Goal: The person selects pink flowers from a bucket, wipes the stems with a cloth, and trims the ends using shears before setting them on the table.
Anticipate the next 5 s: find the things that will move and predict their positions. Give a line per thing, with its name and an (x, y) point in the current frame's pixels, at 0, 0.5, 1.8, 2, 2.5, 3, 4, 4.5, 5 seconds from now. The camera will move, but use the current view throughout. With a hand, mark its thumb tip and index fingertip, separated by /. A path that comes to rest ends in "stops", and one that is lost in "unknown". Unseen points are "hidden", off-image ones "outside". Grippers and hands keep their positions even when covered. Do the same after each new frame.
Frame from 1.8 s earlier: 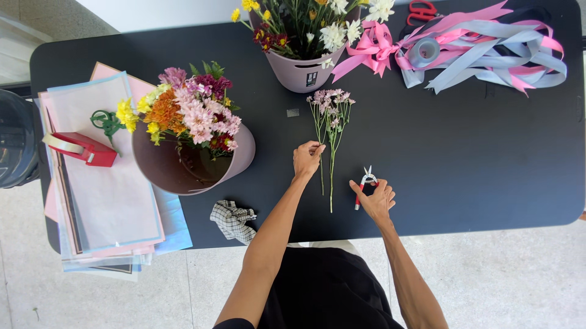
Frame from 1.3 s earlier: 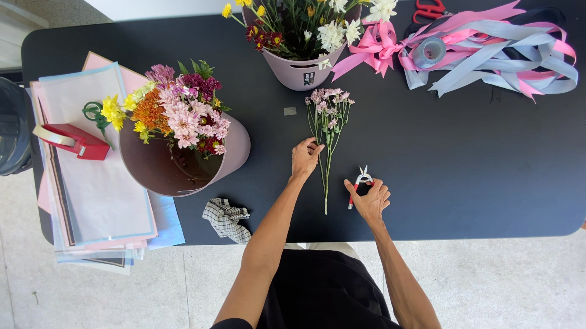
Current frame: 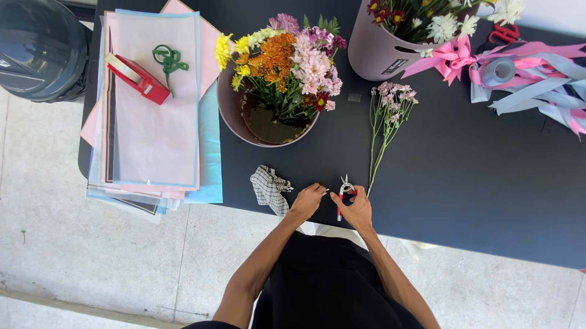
red-handled shears: (345, 194) (318, 177) (317, 163) (317, 164) (317, 163) (300, 181) stops
leafy stem with large pale pink blooms: (313, 69) (313, 69) (307, 73) (285, 81) (259, 58) (237, 64) (242, 73) (216, 48) (229, 60)
left hand: (327, 193)/(325, 193) (301, 185)/(302, 179) (283, 90)/(284, 80) (270, 96)/(270, 92) (254, 84)/(250, 59) (242, 84)/(239, 64) (263, 95)/(268, 75) (230, 74)/(234, 56) (245, 83)/(250, 64)
right hand: (330, 196)/(351, 190) (304, 175)/(320, 173) (304, 170)/(326, 157) (304, 170)/(326, 157) (304, 170)/(326, 156) (312, 114)/(325, 104) (268, 100)/(268, 98) (286, 96)/(284, 91) (262, 99)/(258, 101)

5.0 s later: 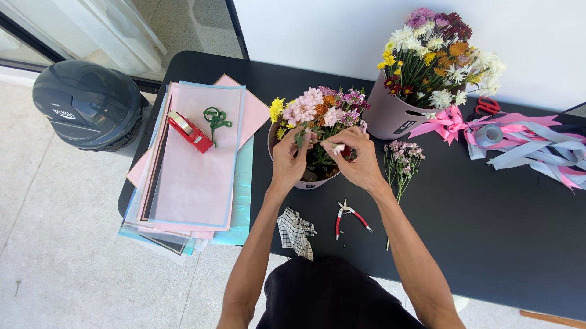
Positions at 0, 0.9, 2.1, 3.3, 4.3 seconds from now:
leafy stem with large pale pink blooms: (302, 117) (265, 117) (243, 119) (220, 144) (257, 126)
left hand: (306, 135)/(311, 122) (288, 125)/(283, 114) (276, 120)/(260, 109) (250, 138)/(239, 134) (260, 125)/(256, 118)
right hand: (324, 145)/(320, 147) (338, 152)/(333, 144) (284, 166)/(321, 134) (292, 191)/(302, 165) (310, 180)/(303, 181)

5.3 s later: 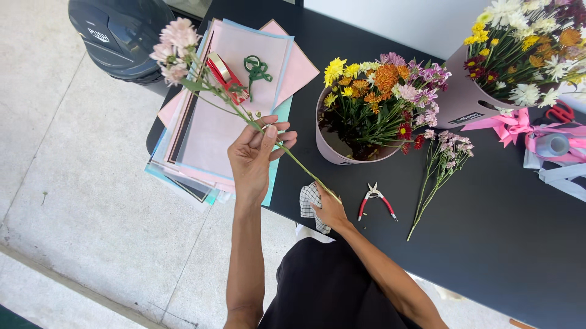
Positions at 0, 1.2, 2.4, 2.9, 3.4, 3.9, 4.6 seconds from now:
checkered cloth: (312, 205) (396, 156) (401, 152) (391, 167) (352, 204) (328, 207) (328, 207)
leafy stem with large pale pink blooms: (235, 108) (384, 41) (420, 45) (409, 52) (339, 44) (305, 76) (315, 90)
left hand: (273, 128)/(275, 117) (406, 76)/(407, 66) (435, 80)/(431, 63) (411, 93)/(417, 83) (348, 62)/(345, 53) (329, 88)/(323, 86) (344, 110)/(341, 106)
right hand: (311, 205)/(316, 179) (394, 151)/(418, 113) (399, 158)/(433, 108) (383, 165)/(385, 149) (346, 207)/(347, 189) (335, 205)/(340, 191) (363, 197)/(385, 194)

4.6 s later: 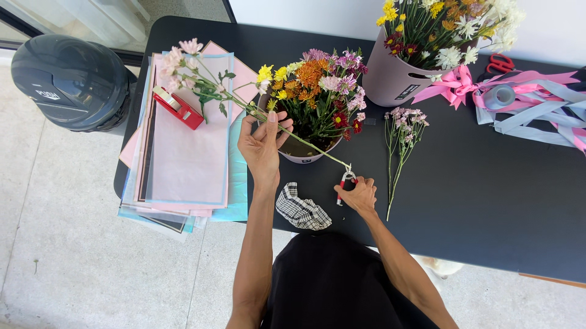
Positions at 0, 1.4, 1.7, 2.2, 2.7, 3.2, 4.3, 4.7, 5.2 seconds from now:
red-handled shears: (347, 181) (391, 188) (380, 194) (378, 202) (351, 207) (344, 206) stops
leafy stem with large pale pink blooms: (240, 103) (248, 123) (249, 124) (261, 117) (386, 131) (410, 142) (423, 154) (424, 161) (416, 154)
left hand: (272, 115)/(271, 112) (294, 136)/(289, 134) (298, 138)/(294, 135) (310, 143)/(307, 139) (389, 164)/(384, 156) (415, 168)/(408, 163) (424, 170)/(416, 165) (427, 177)/(416, 171) (397, 185)/(389, 181)
right hand: (336, 190)/(357, 181) (372, 191)/(350, 190) (365, 192)/(352, 202) (361, 204)/(357, 209) (344, 218)/(364, 207) (343, 217)/(361, 201) (444, 131)/(426, 133) (425, 143)/(425, 139) (416, 139)/(420, 135)

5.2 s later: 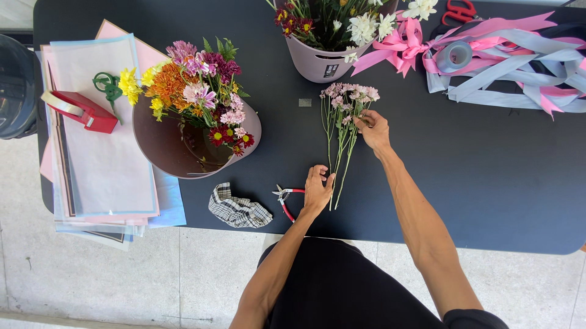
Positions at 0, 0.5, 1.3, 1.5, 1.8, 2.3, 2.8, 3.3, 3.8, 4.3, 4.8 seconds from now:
branching stem with small pink blooms: (233, 114) (233, 114) (233, 114) (233, 114) (233, 114) (233, 114) (233, 114) (233, 114) (223, 118) (219, 123) (212, 110)
dark red flower stem: (229, 138) (229, 138) (229, 138) (229, 138) (229, 138) (229, 138) (233, 135) (202, 154) (181, 153) (176, 169) (201, 163)
left hand: (333, 173)/(326, 169) (331, 174)/(325, 163) (332, 174)/(328, 162) (332, 176)/(328, 163) (324, 187)/(325, 188) (181, 186)/(184, 186) (216, 147)/(214, 133) (185, 159)/(188, 144) (174, 159)/(177, 151) (170, 168)/(174, 160) (191, 170)/(196, 144)
right hand: (353, 118)/(360, 112) (357, 131)/(368, 118) (352, 158)/(355, 148) (351, 159)/(354, 149) (345, 168)/(367, 153) (298, 199)/(314, 179) (265, 198)/(273, 183) (247, 160)/(252, 148) (214, 130)/(215, 121) (210, 123)/(209, 120) (213, 101)/(204, 92)

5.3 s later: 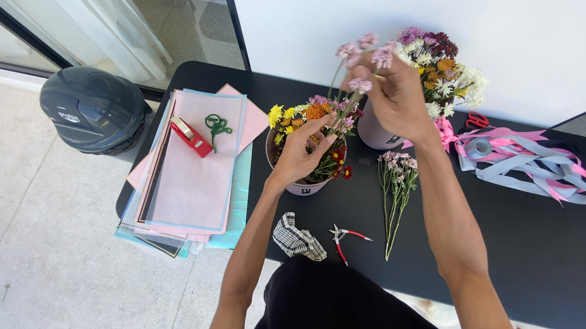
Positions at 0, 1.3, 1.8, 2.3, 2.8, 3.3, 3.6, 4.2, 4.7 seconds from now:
checkered cloth: (297, 239) (297, 239) (297, 239) (290, 234) (310, 158) (298, 175) (305, 181) (341, 185) (310, 167)
branching stem with small pink blooms: (354, 90) (223, 186) (205, 186) (192, 181) (193, 159) (206, 117) (210, 117) (165, 118) (238, 94)
left hand: (334, 139)/(337, 115) (275, 167)/(274, 161) (253, 168)/(249, 162) (243, 164)/(238, 159) (261, 155)/(258, 150) (272, 145)/(269, 139) (271, 145)/(269, 141) (226, 131)/(227, 132) (287, 137)/(275, 121)
right hand: (362, 70)/(353, 75) (284, 181)/(306, 151) (287, 217)/(280, 205) (298, 231)/(286, 221) (330, 156)/(334, 133) (290, 171)/(294, 158) (297, 174)/(303, 167) (338, 179)/(342, 171) (298, 170)/(313, 133)

